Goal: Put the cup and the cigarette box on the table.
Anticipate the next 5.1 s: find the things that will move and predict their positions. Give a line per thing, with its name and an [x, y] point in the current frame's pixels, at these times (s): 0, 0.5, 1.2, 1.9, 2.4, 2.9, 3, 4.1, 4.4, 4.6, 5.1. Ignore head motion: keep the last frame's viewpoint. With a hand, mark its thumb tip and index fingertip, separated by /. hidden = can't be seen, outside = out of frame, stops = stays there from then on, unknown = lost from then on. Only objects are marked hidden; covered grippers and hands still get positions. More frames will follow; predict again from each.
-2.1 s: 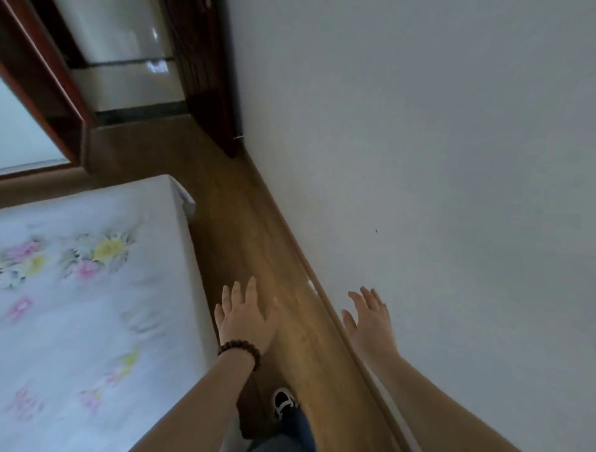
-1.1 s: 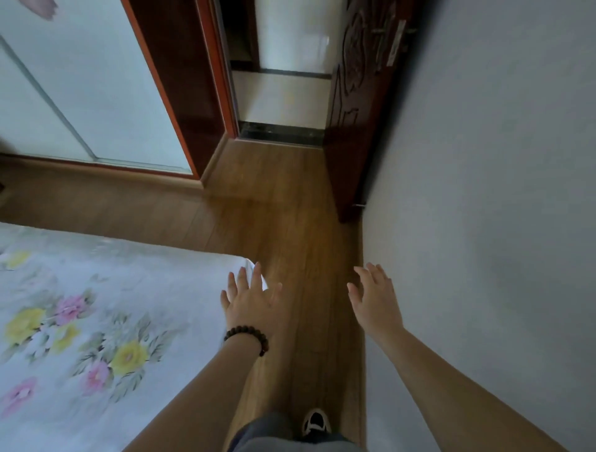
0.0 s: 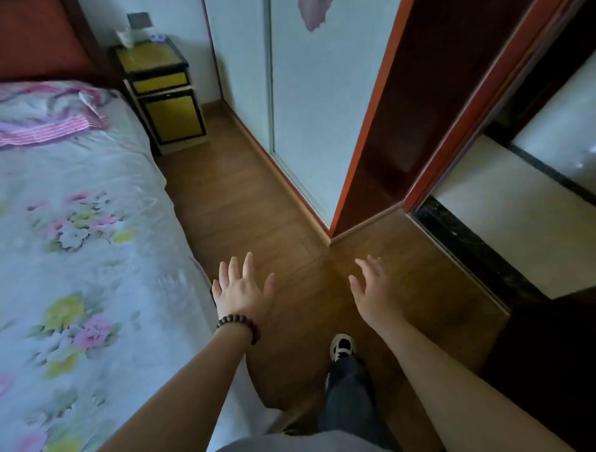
white ceramic cup: [126, 38] [126, 38] [126, 38] [126, 38] [126, 38] [126, 38] [126, 38] [115, 17] outside outside [61, 13]
blue floral cigarette box: [158, 38] [158, 38] [158, 38] [158, 38] [158, 38] [158, 38] [158, 38] [137, 10] outside outside [76, 2]
left hand: [271, 271]/[247, 251] [262, 154]/[238, 150] [180, 87]/[161, 88] [132, 31]/[115, 29] [127, 12]/[114, 9] [131, 29]/[126, 36] [134, 33]/[129, 40] [110, 11]/[115, 15] outside outside [69, 5]/[75, 9]
right hand: [351, 275]/[356, 258] [318, 149]/[317, 142] [226, 84]/[226, 81] [170, 32]/[171, 30] [154, 16]/[156, 16] [157, 28]/[160, 29] [157, 30]/[161, 31] [136, 13]/[139, 8] outside outside [81, 5]/[69, 0]

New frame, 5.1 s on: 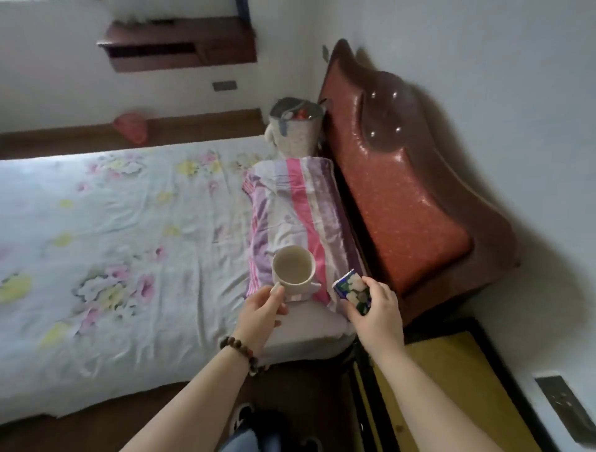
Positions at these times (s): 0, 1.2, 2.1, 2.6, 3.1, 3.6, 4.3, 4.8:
white ceramic cup: [293, 270] outside outside outside outside outside outside outside
blue floral cigarette box: [353, 291] outside outside outside outside outside outside outside
left hand: [282, 287]/[289, 295] outside outside outside outside outside outside outside
right hand: [343, 300]/[362, 277] outside outside outside outside outside outside outside

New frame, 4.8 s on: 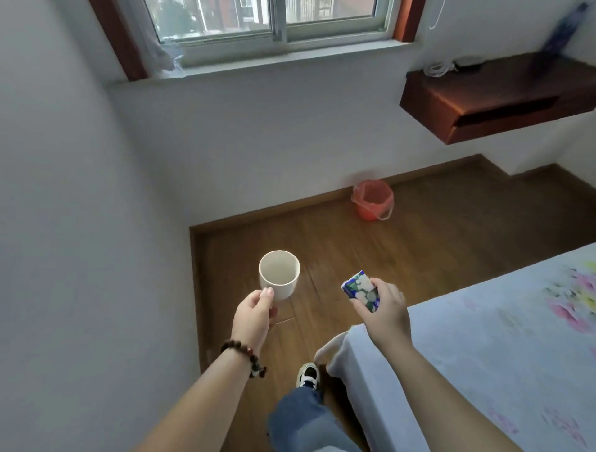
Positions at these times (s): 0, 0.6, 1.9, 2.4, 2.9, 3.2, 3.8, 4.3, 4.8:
white ceramic cup: [279, 273] [362, 153] [570, 67] [572, 52] [559, 54] [558, 59] [565, 47] [543, 52] [541, 45]
blue floral cigarette box: [361, 291] [418, 190] outside outside outside outside [581, 59] [569, 62] [568, 63]
left hand: [269, 289]/[278, 301] [353, 158]/[357, 167] [557, 74]/[562, 76] [564, 56]/[569, 61] [562, 55]/[554, 63] [563, 61]/[552, 68] [578, 50]/[553, 38] [554, 55]/[535, 46] [557, 59]/[550, 45]
right hand: [354, 297]/[368, 280] [409, 192]/[427, 186] outside outside outside [595, 60]/outside [581, 61]/[581, 54] [569, 66]/[572, 61] [568, 67]/[571, 63]

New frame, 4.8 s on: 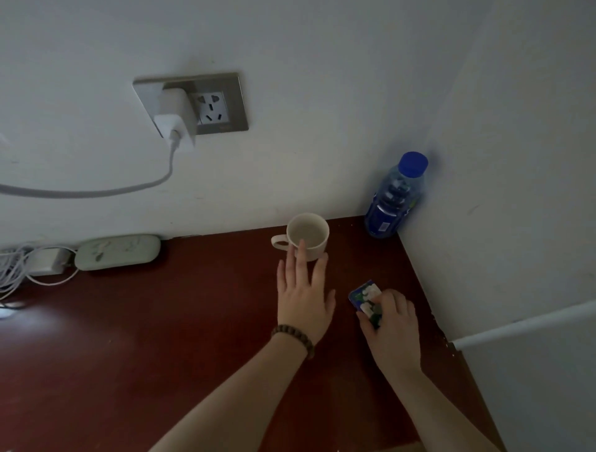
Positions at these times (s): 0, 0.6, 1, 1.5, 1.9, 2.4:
white ceramic cup: [307, 236] [301, 224] stops
blue floral cigarette box: [368, 302] [368, 303] [368, 303] [390, 302] [397, 301] [419, 300]
left hand: [332, 288]/[319, 250] [290, 256]/[313, 229] [311, 249]/[269, 211] [326, 249]/[279, 220] [371, 339]/[336, 283] [367, 336]/[337, 284]
right hand: [361, 314]/[375, 303] [359, 316]/[373, 306] [359, 319]/[372, 307] [377, 312]/[395, 306] [376, 335]/[388, 301] [394, 329]/[408, 296]

